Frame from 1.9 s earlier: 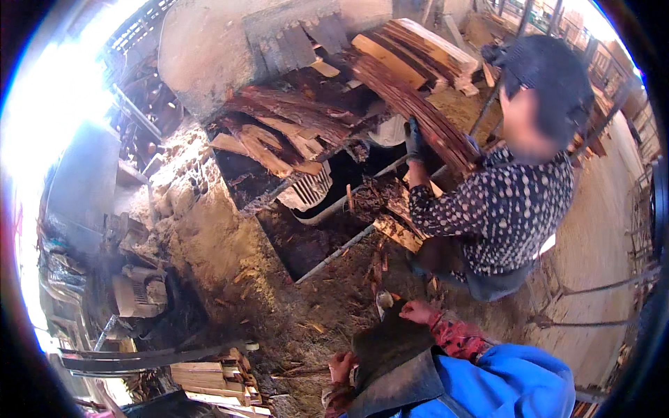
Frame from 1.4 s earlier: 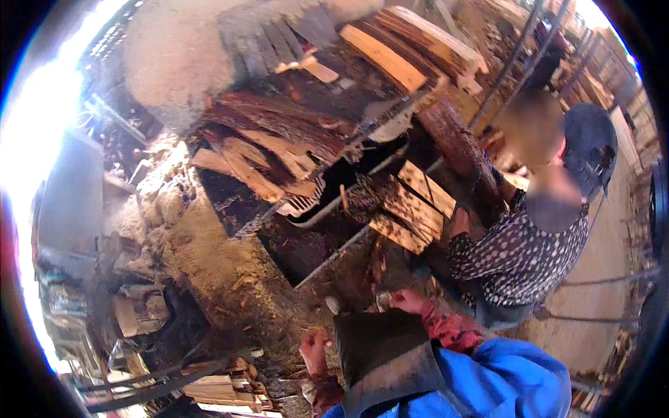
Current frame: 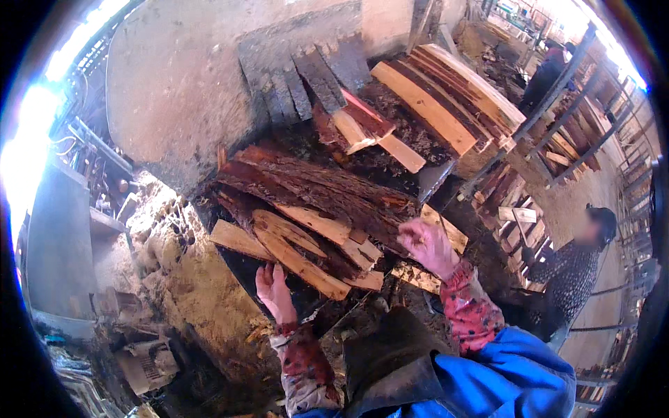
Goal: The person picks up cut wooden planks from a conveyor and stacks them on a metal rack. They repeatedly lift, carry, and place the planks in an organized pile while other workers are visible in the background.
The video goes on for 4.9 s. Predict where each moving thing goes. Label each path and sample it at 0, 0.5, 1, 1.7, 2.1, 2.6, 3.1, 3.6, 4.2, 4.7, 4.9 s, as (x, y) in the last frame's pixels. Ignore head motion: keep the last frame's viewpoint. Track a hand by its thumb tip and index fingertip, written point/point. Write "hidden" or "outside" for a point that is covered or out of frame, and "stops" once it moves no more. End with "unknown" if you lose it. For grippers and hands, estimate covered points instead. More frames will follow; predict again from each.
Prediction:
bundle of bark-covered wood offcuts: (311, 217) (305, 217) (299, 226) (302, 228) (303, 229) (300, 226) stops
thin pale wood slat: hidden hidden hidden (283, 165) (287, 170) (288, 171) (307, 218) stops
narrow dark bark strip: hidden hidden hidden hidden hidden (376, 168) (314, 159) (312, 167) (333, 190) (346, 202) (346, 202)
wide bark-covered slab: hidden hidden hidden hidden hidden hidden hidden hidden (360, 133) (297, 145) (302, 147)
left hand: (276, 267)/(265, 263) (290, 230)/(281, 227) (272, 251)/(264, 245) (277, 250)/(267, 245) stops
right hand: (403, 239)/(406, 229) (359, 194)/(371, 173) (336, 259)/(352, 224) (360, 210)/(363, 185) (354, 203)/(353, 183) (348, 212)/(350, 201) (359, 213)/(366, 190) (342, 219)/(348, 201) (366, 251)/(368, 230) (368, 177)/(360, 150) (369, 182)/(364, 157)

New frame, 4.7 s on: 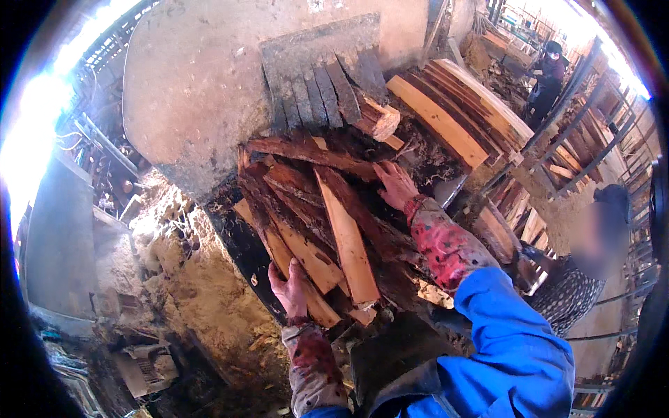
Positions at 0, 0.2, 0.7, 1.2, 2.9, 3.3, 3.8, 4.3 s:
bundle of bark-covered wood offcuts: (311, 238) (313, 237) (315, 231) (316, 231) (318, 248) (326, 294) (334, 317) (346, 319)
thin pale wood slat: (346, 235) (346, 235) (346, 235) (346, 235) (351, 303) (358, 378) (377, 409) (391, 407)
wide bark-covered slab: (314, 157) (317, 159) (335, 192) (335, 192) (336, 210) (357, 254) (364, 279) (349, 284)
left hand: (292, 262)/(280, 256) (293, 263)/(281, 258) (295, 263)/(281, 256) (295, 263)/(283, 257) (300, 268)/(296, 265) (308, 322)/(299, 316) (322, 351)/(331, 342) (347, 358)/(354, 346)
right hand: (382, 190)/(376, 164) (383, 195)/(378, 171) (396, 128)/(409, 119) (406, 126)/(418, 115) (351, 243)/(362, 228) (375, 292)/(375, 277) (387, 312)/(378, 292) (388, 303)/(380, 289)

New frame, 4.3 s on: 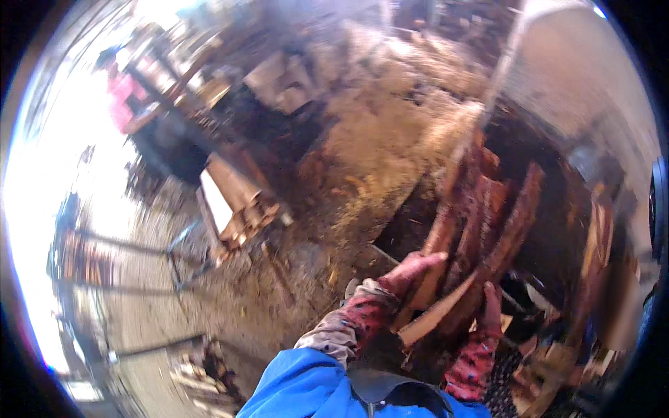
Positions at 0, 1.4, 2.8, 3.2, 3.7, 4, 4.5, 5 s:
bundle of bark-covered wood offcuts: (468, 246) (239, 322) outside outside outside outside stops
thin pale wood slat: (439, 311) (250, 359) outside outside outside outside outside hidden
wide bark-covered slab: (507, 235) (225, 302) (199, 417) outside outside outside outside hidden
left hand: (443, 254)/(445, 260) (225, 351)/(236, 343) outside outside outside outside outside outside
right hand: (487, 283)/(488, 274) (234, 311)/(249, 304) outside/(205, 414) outside/(214, 411) outside outside outside outside

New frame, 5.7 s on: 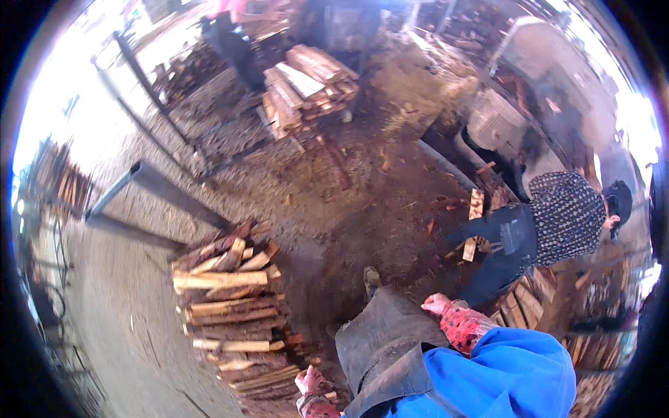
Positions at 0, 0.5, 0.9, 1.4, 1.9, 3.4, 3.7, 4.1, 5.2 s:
long reddish bark slab: hidden (515, 93) (515, 93) (515, 93) (515, 93) (504, 81) stops
left hand: (310, 366)/(313, 370) (328, 301)/(329, 308) (321, 285)/(318, 290) (339, 213)/(334, 209) (385, 136)/(383, 141) (431, 84)/(429, 86) (450, 85)/(448, 87) (492, 83)/(491, 83) (544, 120)/(536, 109)
right hand: (421, 307)/(425, 306) (432, 277)/(434, 281) (434, 237)/(436, 240) (437, 217)/(437, 220) (460, 177)/(460, 180) (486, 86)/(502, 92) (483, 86)/(497, 88) (556, 142)/(557, 149) (538, 130)/(541, 142)

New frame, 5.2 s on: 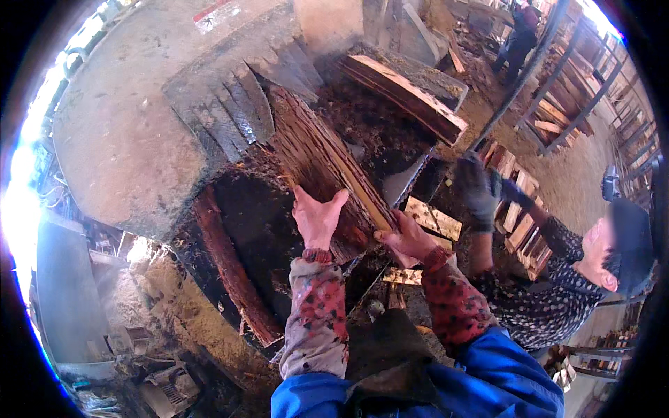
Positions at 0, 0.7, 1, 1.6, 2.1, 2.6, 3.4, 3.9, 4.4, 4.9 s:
stack of sawn bark-edged planks: (329, 172) (335, 197) (339, 212) (348, 217) (364, 223) (366, 275) (410, 362) (511, 380) (523, 385) (556, 313)
rounded outer bark slab: (311, 178) (315, 183) (303, 191) (230, 285) (230, 285) (230, 285) (230, 285) hidden hidden hidden
thin flat orange plank: hidden hidden hidden hidden hidden (397, 244) (466, 368) (542, 382) (538, 397) (561, 391)
left hand: (343, 191)/(296, 186) (354, 215)/(305, 201) (324, 242)/(286, 225) (334, 269)/(325, 262) (362, 271)/(350, 265) (334, 302)/(348, 292) (329, 413)/(340, 367) (513, 391)/(507, 378) (538, 376)/(531, 377) (566, 308)/(560, 302)
right hand: (378, 235)/(389, 212) (382, 259)/(387, 234) (386, 271)/(391, 249) (401, 298)/(406, 268) (402, 243)/(388, 244) (404, 296)/(394, 303) outside/(415, 404) (509, 408)/(499, 404) (525, 409)/(519, 407) (557, 397)/(552, 397)

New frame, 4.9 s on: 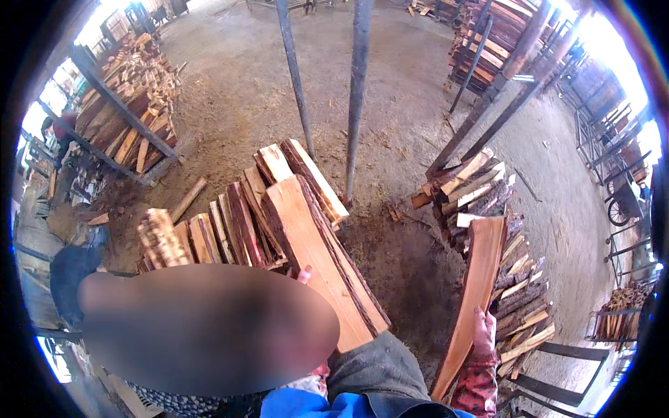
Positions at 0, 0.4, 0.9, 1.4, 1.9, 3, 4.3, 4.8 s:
stack of sawn bark-edged planks: (324, 261) (322, 172) (317, 167) stops
thin flat orange plank: (473, 303) (474, 288) (463, 290) (470, 323) (501, 173) hidden hidden hidden
left hand: (306, 266)/(299, 265) (300, 184)/(296, 193) (382, 315)/(382, 319) (401, 336)/(397, 338) (363, 363)/(361, 365) outside outside outside
right hand: (479, 309)/(473, 316) (476, 298)/(472, 303) (465, 296)/(461, 297) (468, 325)/(464, 325) (479, 221)/(478, 224) (425, 353)/(426, 350) outside outside

